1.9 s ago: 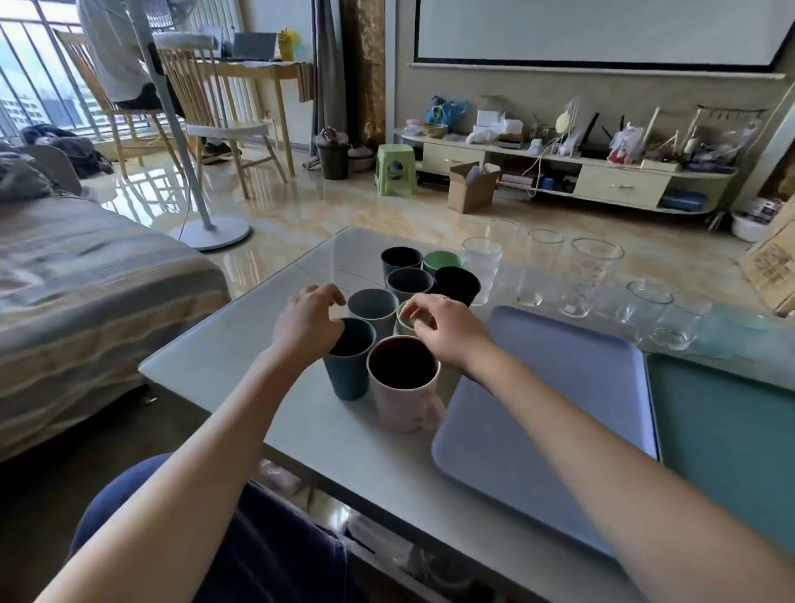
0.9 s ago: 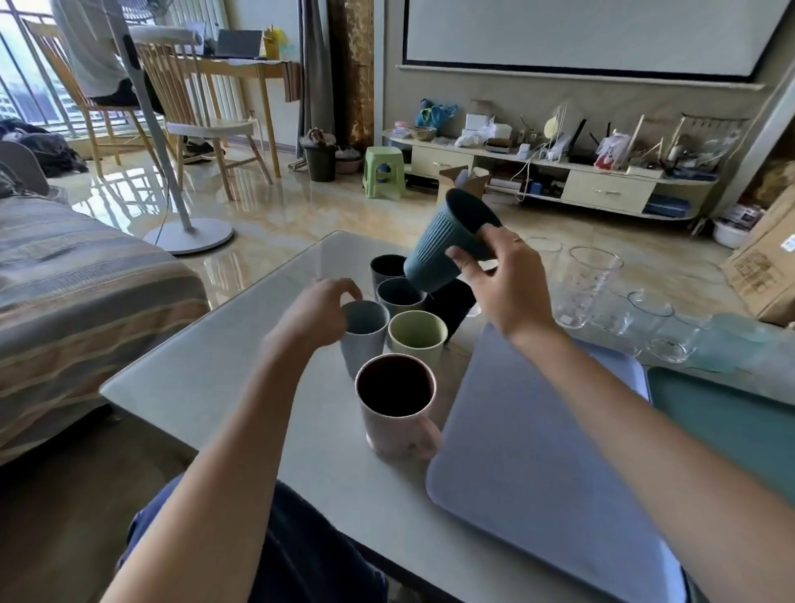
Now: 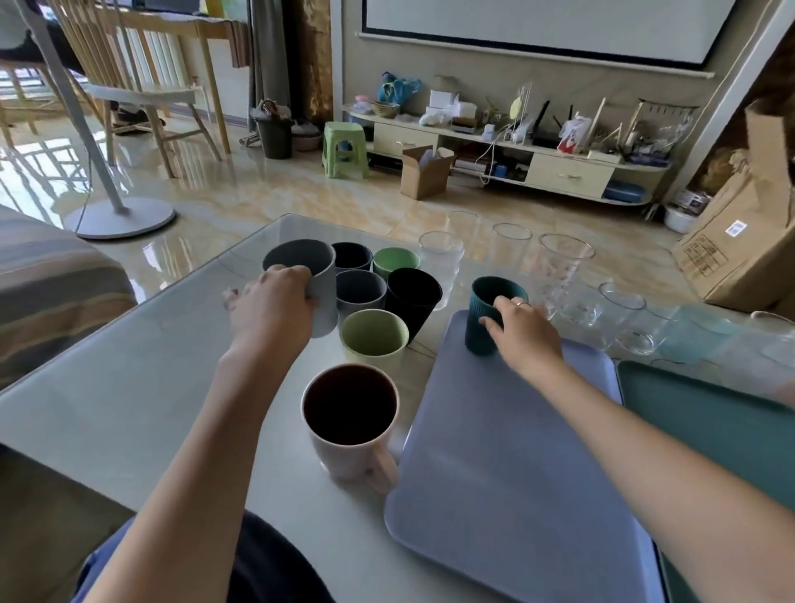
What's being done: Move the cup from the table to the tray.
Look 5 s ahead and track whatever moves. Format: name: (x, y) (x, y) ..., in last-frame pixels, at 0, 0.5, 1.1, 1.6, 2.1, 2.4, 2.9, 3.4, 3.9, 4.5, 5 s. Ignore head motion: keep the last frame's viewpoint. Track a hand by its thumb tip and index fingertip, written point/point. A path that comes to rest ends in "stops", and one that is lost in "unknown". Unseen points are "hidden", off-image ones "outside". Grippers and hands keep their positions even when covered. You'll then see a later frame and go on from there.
teal ribbed cup: (491, 313) (514, 298) stops
gray-blue ribbed cup: (306, 285) (313, 269) (470, 279) (491, 350) (487, 348) (506, 335) stops
olive green ribbed cup: (374, 341) (374, 341) (374, 341) (383, 339) (373, 327) (420, 299) (475, 355) (476, 404) (474, 397) stops
dark gray ribbed cup: (359, 292) (359, 292) (359, 292) (359, 292) (359, 292) (359, 292) (359, 292) (359, 292) (359, 292) (368, 305) (376, 310)
pink mug with handle: (352, 421) (352, 421) (352, 421) (352, 421) (352, 421) (352, 421) (352, 421) (349, 421) (342, 396) (348, 402) (348, 402)
left hand: (299, 291)/(302, 297) (302, 282)/(316, 269) (442, 299)/(448, 259) (350, 340)/(343, 322) (331, 321)/(330, 303) (368, 268)/(372, 260) (453, 292)/(441, 324) (340, 370)/(356, 379) (332, 346)/(337, 348) (367, 308)/(377, 302) (358, 299)/(371, 296)
right hand: (487, 313)/(502, 317) (517, 306)/(512, 285) (434, 317)/(478, 268) (460, 377)/(495, 350) (463, 383)/(507, 348) (505, 376)/(531, 343) (453, 381)/(501, 319) (459, 432)/(495, 375) (455, 431)/(492, 373) (428, 300)/(419, 288) (432, 290)/(413, 285)

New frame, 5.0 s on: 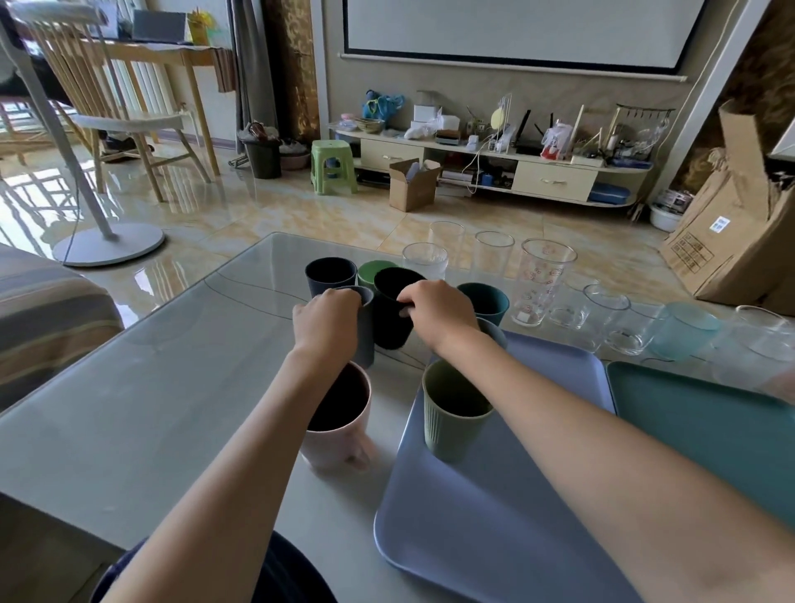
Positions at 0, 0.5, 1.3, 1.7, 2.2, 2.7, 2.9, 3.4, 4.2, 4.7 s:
black ribbed cup: (394, 307) (484, 273) (448, 491) (436, 490) stops
dark gray ribbed cup: (358, 324) (387, 244) (455, 300) (477, 303) (587, 349) (550, 318) (540, 329) (539, 330) (562, 321) (562, 321)
mint green cup: (374, 271) (374, 271) (374, 271) (374, 271) (374, 271) (374, 271) (374, 271) (388, 294) (482, 279) (629, 378)
left hand: (342, 314)/(355, 310) (362, 243)/(360, 229) (420, 278)/(420, 268) (444, 286)/(443, 274) (543, 362)/(570, 322) (411, 324)/(422, 318) (396, 318)/(412, 316) (378, 303)/(378, 284) (457, 295)/(447, 294) (569, 363)/(587, 341)
right hand: (416, 302)/(397, 298) (529, 298)/(517, 280) (487, 543)/(460, 518) (472, 525)/(464, 463) (524, 377)/(569, 336) (525, 339)/(555, 316) (514, 353)/(545, 328) (516, 375)/(535, 347) (570, 398)/(604, 346) (550, 404)/(579, 362)

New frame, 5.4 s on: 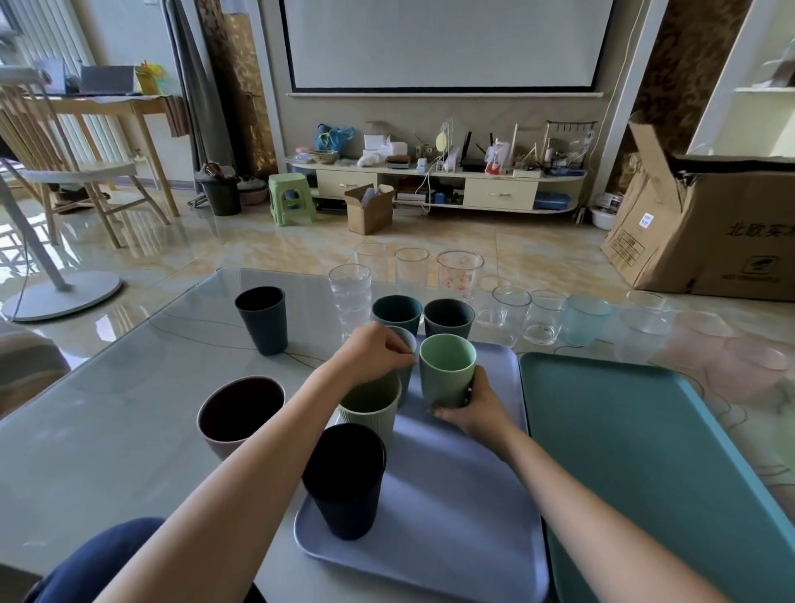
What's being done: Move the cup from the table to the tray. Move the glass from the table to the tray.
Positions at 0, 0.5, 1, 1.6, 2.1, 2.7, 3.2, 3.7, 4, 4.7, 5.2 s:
navy blue cup: (262, 320) (265, 319) (284, 266) (481, 409) (447, 415) (441, 409) stops
pink mug with handle: (240, 419) (240, 419) (240, 419) (240, 419) (240, 419) (258, 432) (345, 339) (449, 483) (428, 496) (417, 480) (417, 480)
left hand: (415, 355)/(413, 357) (255, 327)/(255, 302) (284, 279)/(278, 280) (480, 401)/(471, 405) (442, 427)/(441, 417) (258, 467)/(283, 378) (360, 392)/(352, 268) (487, 534)/(473, 413) (470, 557)/(450, 430) (429, 384)/(406, 333) (363, 299)/(360, 277)
right hand: (430, 409)/(456, 370) (480, 435)/(482, 376) (461, 434)/(466, 376) (451, 439)/(480, 389) (417, 466)/(449, 405) (463, 454)/(456, 377) (429, 389)/(426, 376) (485, 478)/(503, 518) (463, 501)/(471, 529) (489, 457)/(496, 484) (426, 292)/(428, 298)

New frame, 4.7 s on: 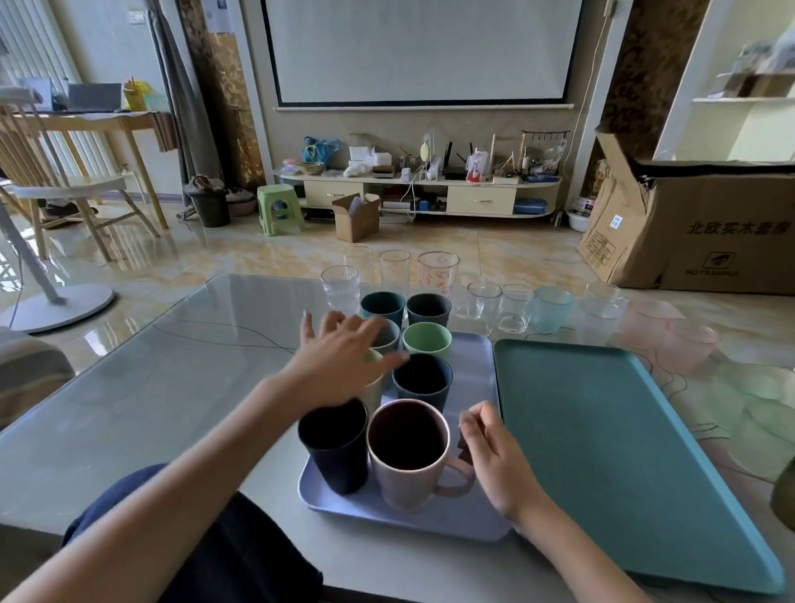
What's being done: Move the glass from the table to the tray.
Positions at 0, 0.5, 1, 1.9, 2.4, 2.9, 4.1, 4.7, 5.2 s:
rippled clear glass: (340, 290) (344, 296) (337, 269) (484, 316) (476, 326) (472, 324) (471, 310) stops
tall glass with red print: (437, 274) (437, 274) (437, 274) (437, 274) (437, 274) (435, 281) (478, 251) (490, 345) (479, 363)
left hand: (408, 355)/(389, 317) (352, 296)/(349, 277) (342, 259)/(333, 261) (438, 317)/(441, 315) (427, 283)/(425, 285) (468, 278)/(459, 247) (513, 240)/(507, 204) (532, 339)/(520, 284) (514, 358)/(503, 306)
right hand: (460, 414)/(466, 436) (407, 285)/(408, 290) (398, 289)/(411, 266) (458, 338)/(484, 308) (454, 347)/(478, 319) (455, 352)/(475, 328) (495, 315)/(524, 279) (475, 369)/(494, 346) (466, 387)/(479, 361)

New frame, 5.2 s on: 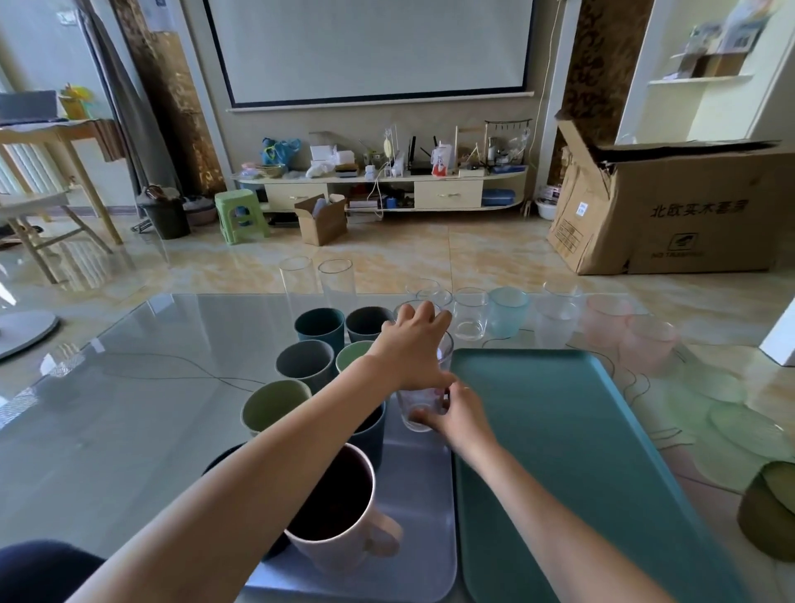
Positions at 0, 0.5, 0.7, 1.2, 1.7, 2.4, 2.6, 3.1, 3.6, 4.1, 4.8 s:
tall glass with red print: (424, 384) (421, 381) (420, 380) (413, 355) stops
plain clear straight glass: (299, 285) (299, 285) (299, 285) (298, 286) (297, 288) (306, 226) (338, 230) (419, 399) (411, 447) (407, 500) (412, 517)
plain clear tall glass: (338, 285) (338, 285) (338, 285) (338, 285) (332, 285) (350, 218) (399, 200) (511, 417) (445, 439) (410, 447) (408, 459)
left hand: (458, 378)/(445, 319) (451, 371)/(440, 316) (453, 371)/(440, 315) (300, 278)/(314, 244) (314, 300)/(323, 255) (326, 236)/(329, 178) (360, 241)/(374, 166) (456, 407)/(477, 326) (430, 488)/(447, 405) (423, 516)/(449, 435) (424, 544)/(447, 450)
right hand: (410, 413)/(426, 380) (409, 408)/(426, 379) (416, 410)/(428, 377) (420, 259)/(420, 241) (316, 298)/(327, 260) (340, 217)/(356, 180) (387, 178)/(399, 131) (469, 359)/(482, 282) (425, 394)/(460, 327) (413, 420)/(423, 356) (435, 449)/(441, 353)

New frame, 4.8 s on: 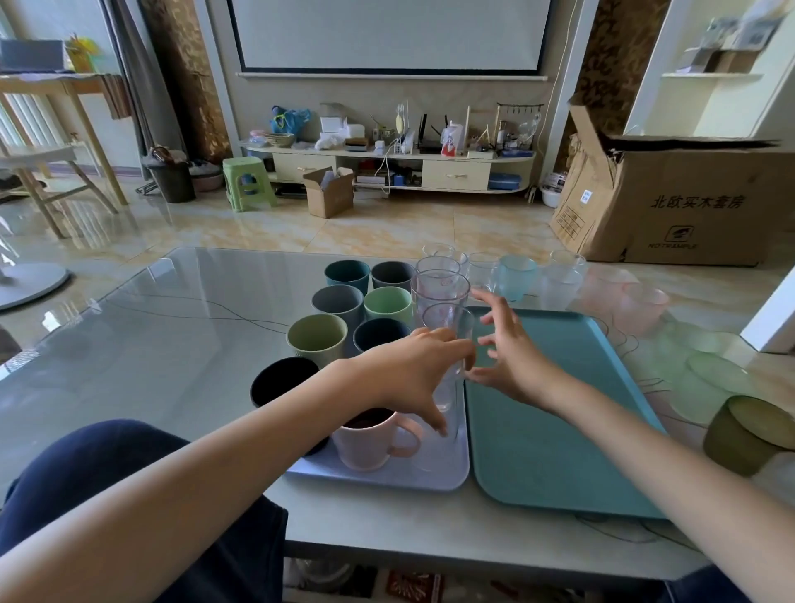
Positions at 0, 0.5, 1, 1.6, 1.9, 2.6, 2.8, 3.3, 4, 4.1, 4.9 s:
pink mug with handle: (364, 436) (364, 436) (364, 436) (364, 436) (364, 436) (364, 436) (364, 436) (364, 417) stops
left hand: (449, 434)/(469, 366) (467, 439)/(483, 363) (453, 351)/(460, 333) (430, 328)/(421, 335) (426, 328)/(416, 336) (379, 338)/(405, 314) (373, 361)/(389, 348) (382, 363)/(390, 367) (388, 367)/(395, 369) stops
right hand: (457, 370)/(466, 290) (449, 447)/(464, 372) (430, 439)/(447, 385) (430, 440)/(446, 384) (428, 439)/(445, 384) (434, 452)/(450, 389) (439, 452)/(450, 393) (438, 443)/(448, 398) (434, 443)/(444, 397) stops

